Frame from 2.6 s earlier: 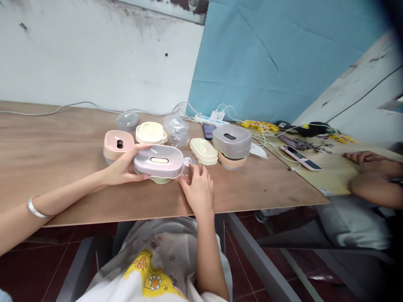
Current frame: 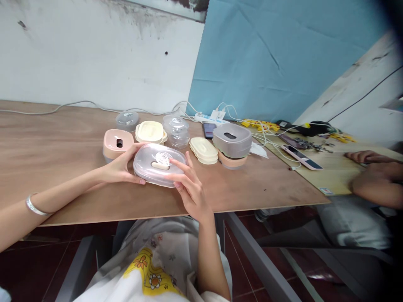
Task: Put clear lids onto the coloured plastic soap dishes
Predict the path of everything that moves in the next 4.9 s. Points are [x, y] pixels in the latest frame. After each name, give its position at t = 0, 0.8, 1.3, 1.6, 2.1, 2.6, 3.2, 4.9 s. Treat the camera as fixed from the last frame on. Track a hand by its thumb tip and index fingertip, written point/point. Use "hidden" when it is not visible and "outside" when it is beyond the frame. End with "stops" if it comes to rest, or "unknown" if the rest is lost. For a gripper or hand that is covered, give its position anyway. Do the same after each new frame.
purple soap dish: [159, 166] [158, 164] [159, 164] [158, 165] [160, 165] [160, 165] [160, 165] [107, 131]
clear plastic lid: [161, 162] [159, 159] [160, 159] [159, 160] [160, 159] [160, 161] [161, 160] [107, 127]
left hand: [146, 181]/[152, 145] [145, 179]/[149, 140] [145, 181]/[151, 143] [147, 180]/[152, 145] [146, 181]/[152, 143] [146, 182]/[149, 139] [146, 181]/[151, 144] [108, 129]/[94, 125]
right hand: [177, 180]/[162, 178] [171, 180]/[172, 166] [173, 177]/[174, 166] [173, 178]/[174, 164] [170, 182]/[177, 168] [176, 178]/[179, 168] [174, 183]/[170, 167] [171, 183]/[170, 163]

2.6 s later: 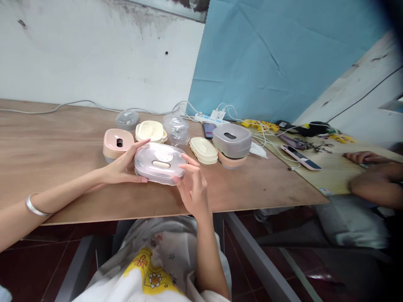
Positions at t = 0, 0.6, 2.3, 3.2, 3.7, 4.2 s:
purple soap dish: [160, 164] [160, 165] [107, 131] [107, 132] [104, 133] [105, 135]
clear plastic lid: [161, 160] [161, 160] [107, 127] [107, 127] [104, 128] [105, 130]
left hand: [146, 182]/[150, 139] [146, 180]/[151, 144] [108, 129]/[94, 124] [107, 131]/[102, 125] [105, 134]/[90, 124] [108, 137]/[95, 125]
right hand: [176, 177]/[179, 168] [174, 182]/[170, 167] [171, 182]/[170, 163] stops

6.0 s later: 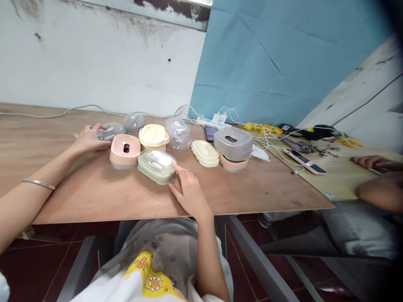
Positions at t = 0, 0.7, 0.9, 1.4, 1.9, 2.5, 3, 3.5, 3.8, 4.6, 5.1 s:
purple soap dish: [110, 134] [104, 135] [105, 136] [105, 134] [103, 133] [100, 131] stops
clear plastic lid: [110, 131] [105, 132] [105, 132] [107, 131] [104, 129] [100, 128] stops
pink soap dish: [125, 148] [125, 148] [125, 148] [125, 148] [125, 148] [125, 148] [125, 148] [124, 149] [114, 129] [153, 152] [157, 159]
cream soap dish tray: [205, 152] [205, 152] [205, 152] [205, 152] [205, 152] [205, 152] [205, 152] [205, 152] [203, 151] [173, 163] [171, 167]
left hand: [111, 140]/[105, 128] [111, 137]/[104, 127] [112, 137]/[107, 126] [112, 135]/[113, 128] [106, 136]/[108, 127] [116, 139]/[114, 129] [122, 139]/[124, 127] [121, 155]/[129, 138] [112, 135]/[115, 121] [155, 165]/[153, 146] [155, 178]/[160, 157]
right hand: [173, 184]/[172, 164] [173, 184]/[172, 164] [173, 184]/[172, 165] [173, 184]/[171, 164] [173, 184]/[171, 164] [173, 184]/[171, 165] [173, 184]/[171, 164] [195, 176]/[203, 159] [199, 170]/[205, 155] [171, 179]/[171, 173] [169, 181]/[176, 163]

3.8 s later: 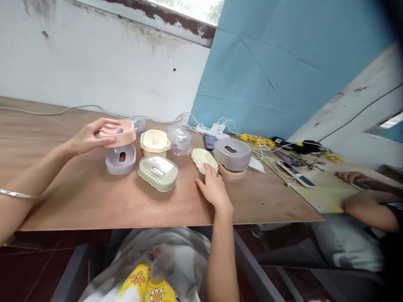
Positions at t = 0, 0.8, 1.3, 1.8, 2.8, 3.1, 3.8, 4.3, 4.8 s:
pink soap dish: [117, 133] [156, 158] [160, 166] [160, 167] [160, 166] [165, 176] [155, 188] [156, 172] [162, 178]
cream soap dish tray: [204, 160] [177, 172] [174, 175] [177, 177] [170, 184] hidden hidden hidden hidden
left hand: [116, 139]/[120, 125] [159, 172]/[157, 152] [158, 186]/[164, 163] [155, 192]/[161, 160] [159, 190]/[159, 149] [161, 205]/[168, 159] [155, 165]/[149, 166] [148, 150]/[146, 156] [148, 153]/[152, 155]
right hand: [200, 179]/[206, 164] [174, 187]/[174, 181] [171, 189]/[179, 172] [171, 189]/[187, 166] [174, 190]/[184, 168] [176, 184]/[182, 171] [169, 189]/[175, 174] [162, 201]/[184, 168] [162, 201]/[172, 189]

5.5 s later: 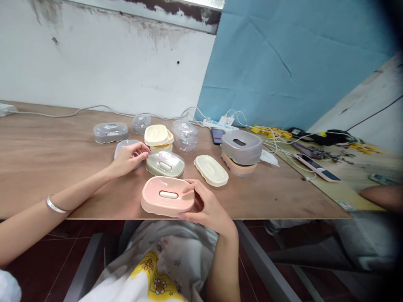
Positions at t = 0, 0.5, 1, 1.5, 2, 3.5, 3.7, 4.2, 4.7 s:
pink soap dish: [167, 197] [171, 180] stops
purple soap dish: [126, 151] [131, 155] [132, 149] [135, 138] [142, 141] [179, 152] [140, 126] [122, 147] [129, 153]
cream soap dish tray: [211, 170] [211, 170] [212, 168] [210, 174] [232, 181] [185, 168] hidden hidden hidden
left hand: [150, 153]/[149, 155] [143, 151]/[138, 149] [145, 154]/[137, 148] [123, 123]/[135, 129] [130, 137]/[138, 136] [168, 161]/[184, 153] [138, 137]/[136, 132] [129, 156]/[132, 146] [127, 164]/[138, 153]
right hand: [178, 215]/[184, 195] [183, 193]/[189, 184] [210, 182]/[215, 176] [207, 183]/[223, 175] [232, 179]/[261, 172] [210, 190]/[225, 170] [209, 177]/[217, 168] [199, 144]/[205, 133] [177, 137]/[186, 125]

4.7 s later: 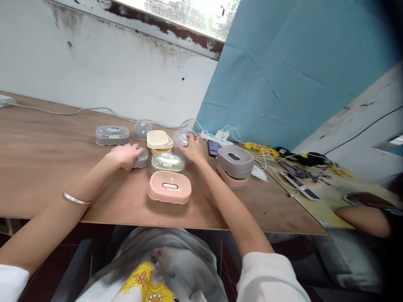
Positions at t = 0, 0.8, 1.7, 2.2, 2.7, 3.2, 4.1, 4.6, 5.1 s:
purple soap dish: [131, 158] [130, 163] [129, 162] [129, 163] [128, 167] [129, 169] [128, 169] stops
clear plastic lid: [183, 137] [188, 129] [136, 155] [131, 158] [130, 162] [131, 164] [130, 164] stops
clear plastic lid: hidden [184, 146] [184, 146] [184, 146] [180, 143] [186, 144] [169, 183] [171, 183] [173, 182]
left hand: [127, 168]/[138, 159] [143, 165]/[140, 160] [131, 166]/[138, 148] [138, 171]/[142, 146] [138, 176]/[142, 153] stops
right hand: [177, 147]/[186, 136] [184, 137]/[192, 129] [142, 170]/[133, 155] [172, 140]/[175, 129] [171, 137]/[176, 135] [184, 149]/[190, 143] [158, 197]/[160, 183] [161, 198]/[166, 182] [167, 200]/[166, 184]

